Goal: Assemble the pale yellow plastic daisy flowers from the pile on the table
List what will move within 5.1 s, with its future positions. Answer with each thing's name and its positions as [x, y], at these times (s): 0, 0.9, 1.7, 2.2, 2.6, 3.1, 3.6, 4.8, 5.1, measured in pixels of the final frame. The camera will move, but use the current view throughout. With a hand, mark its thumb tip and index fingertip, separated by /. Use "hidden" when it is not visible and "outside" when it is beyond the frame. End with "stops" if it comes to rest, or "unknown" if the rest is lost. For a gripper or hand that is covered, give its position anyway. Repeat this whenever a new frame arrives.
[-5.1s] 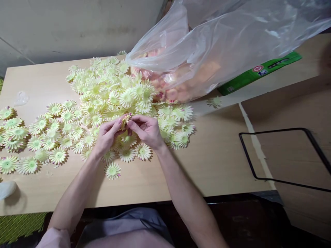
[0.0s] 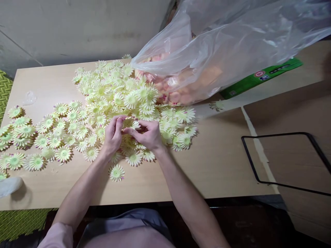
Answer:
pale yellow plastic daisy petal stack: [129, 125] [127, 126] [127, 128] [124, 128] [109, 119] [120, 115] [133, 120] stops
left hand: [121, 119]/[128, 119] [122, 119]/[119, 131] [123, 120]/[120, 131] [122, 119]/[120, 129] [107, 111]/[111, 123] [112, 111]/[125, 111] [134, 128]/[137, 114] [136, 128]/[137, 114] [132, 124]/[134, 113]
right hand: [125, 133]/[136, 135] [124, 129]/[131, 137] [127, 132]/[140, 139] [126, 136]/[132, 143] [126, 142]/[122, 147] [153, 108]/[152, 117] [135, 128]/[133, 127] [133, 127]/[130, 125] [132, 128]/[128, 126]

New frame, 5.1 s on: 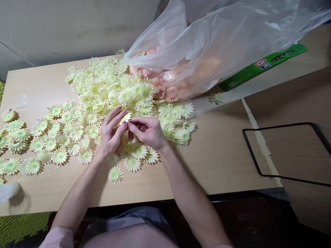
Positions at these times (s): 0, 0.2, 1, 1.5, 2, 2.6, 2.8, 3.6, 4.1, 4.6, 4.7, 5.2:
pale yellow plastic daisy petal stack: [126, 118] [126, 118] [121, 124] [111, 115] [118, 117] [127, 117] [126, 118] [122, 122] [113, 116] [125, 119] [126, 119] [129, 119]
left hand: [127, 124]/[129, 112] [126, 123]/[126, 115] [117, 117]/[117, 121] [106, 113]/[106, 115] [116, 117]/[117, 117] [123, 120]/[122, 119] [123, 119]/[122, 118] [116, 116]/[117, 120] [106, 113]/[109, 115] [121, 120]/[122, 118] [125, 122]/[125, 120] [124, 125]/[128, 120]
right hand: [128, 127]/[124, 126] [127, 127]/[124, 126] [127, 131]/[128, 138] [145, 119]/[141, 125] [149, 116]/[157, 119] [125, 125]/[125, 124] [127, 124]/[125, 124] [128, 127]/[127, 129] [133, 136]/[133, 137] [128, 125]/[128, 124] [127, 125]/[126, 124] [128, 123]/[126, 123]

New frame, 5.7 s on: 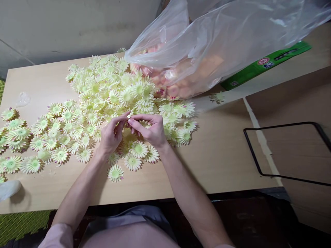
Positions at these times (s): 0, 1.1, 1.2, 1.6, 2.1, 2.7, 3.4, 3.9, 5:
pale yellow plastic daisy petal stack: [129, 116] [129, 116] [129, 115] [129, 115] [129, 116] [128, 116] [124, 118] [112, 122] [120, 113]
left hand: [124, 123]/[129, 119] [124, 123]/[129, 119] [124, 123]/[130, 119] [125, 123]/[130, 119] [125, 122]/[130, 119] [124, 121]/[126, 118] [115, 118]/[116, 116] [101, 117]/[104, 116] [119, 121]/[115, 114]
right hand: [129, 122]/[127, 122] [130, 121]/[127, 122] [130, 122]/[127, 122] [130, 121]/[128, 122] [130, 121]/[127, 122] [130, 120]/[128, 120] [132, 118]/[131, 119] [142, 112]/[142, 112] [131, 120]/[131, 110]

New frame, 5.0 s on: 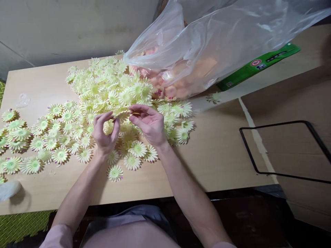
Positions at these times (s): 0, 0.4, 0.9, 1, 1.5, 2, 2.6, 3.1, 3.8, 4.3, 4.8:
pale yellow plastic daisy petal stack: [119, 114] [124, 116] [123, 117] [124, 117] [127, 120] stops
left hand: [118, 121]/[114, 114] [120, 122]/[123, 119] [124, 124]/[118, 115] [125, 125]/[119, 116] [124, 124]/[124, 118] [121, 119]/[122, 116] [122, 118]/[125, 119] [124, 120]/[125, 116] [124, 120]/[124, 117] [123, 120]/[121, 117] [122, 118]/[121, 119]
right hand: [130, 120]/[130, 110] [128, 123]/[126, 117] [128, 124]/[126, 122] [128, 124]/[126, 123] [130, 123]/[127, 123] [129, 122]/[126, 122] [124, 127]/[125, 122] [127, 123]/[126, 120] [125, 128]/[127, 122] [129, 121]/[127, 122] [136, 112]/[136, 114]

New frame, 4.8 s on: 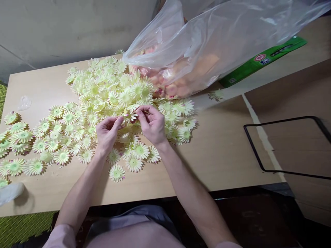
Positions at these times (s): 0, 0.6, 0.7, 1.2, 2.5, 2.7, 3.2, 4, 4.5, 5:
left hand: [123, 119]/[122, 119] [123, 118]/[122, 119] [123, 118]/[121, 118] [124, 119]/[122, 119] [127, 121]/[123, 117] [128, 121]/[125, 118] [126, 120]/[122, 122] [126, 119]/[121, 119] [130, 123]/[126, 121] [130, 127]/[130, 125]
right hand: [137, 111]/[137, 113] [137, 110]/[137, 112] [135, 113]/[135, 112] [134, 113]/[134, 115] [131, 119]/[128, 120] [131, 120]/[130, 121] [140, 110]/[139, 113] [131, 118]/[132, 119] [132, 122]/[131, 111] [135, 122]/[128, 113]

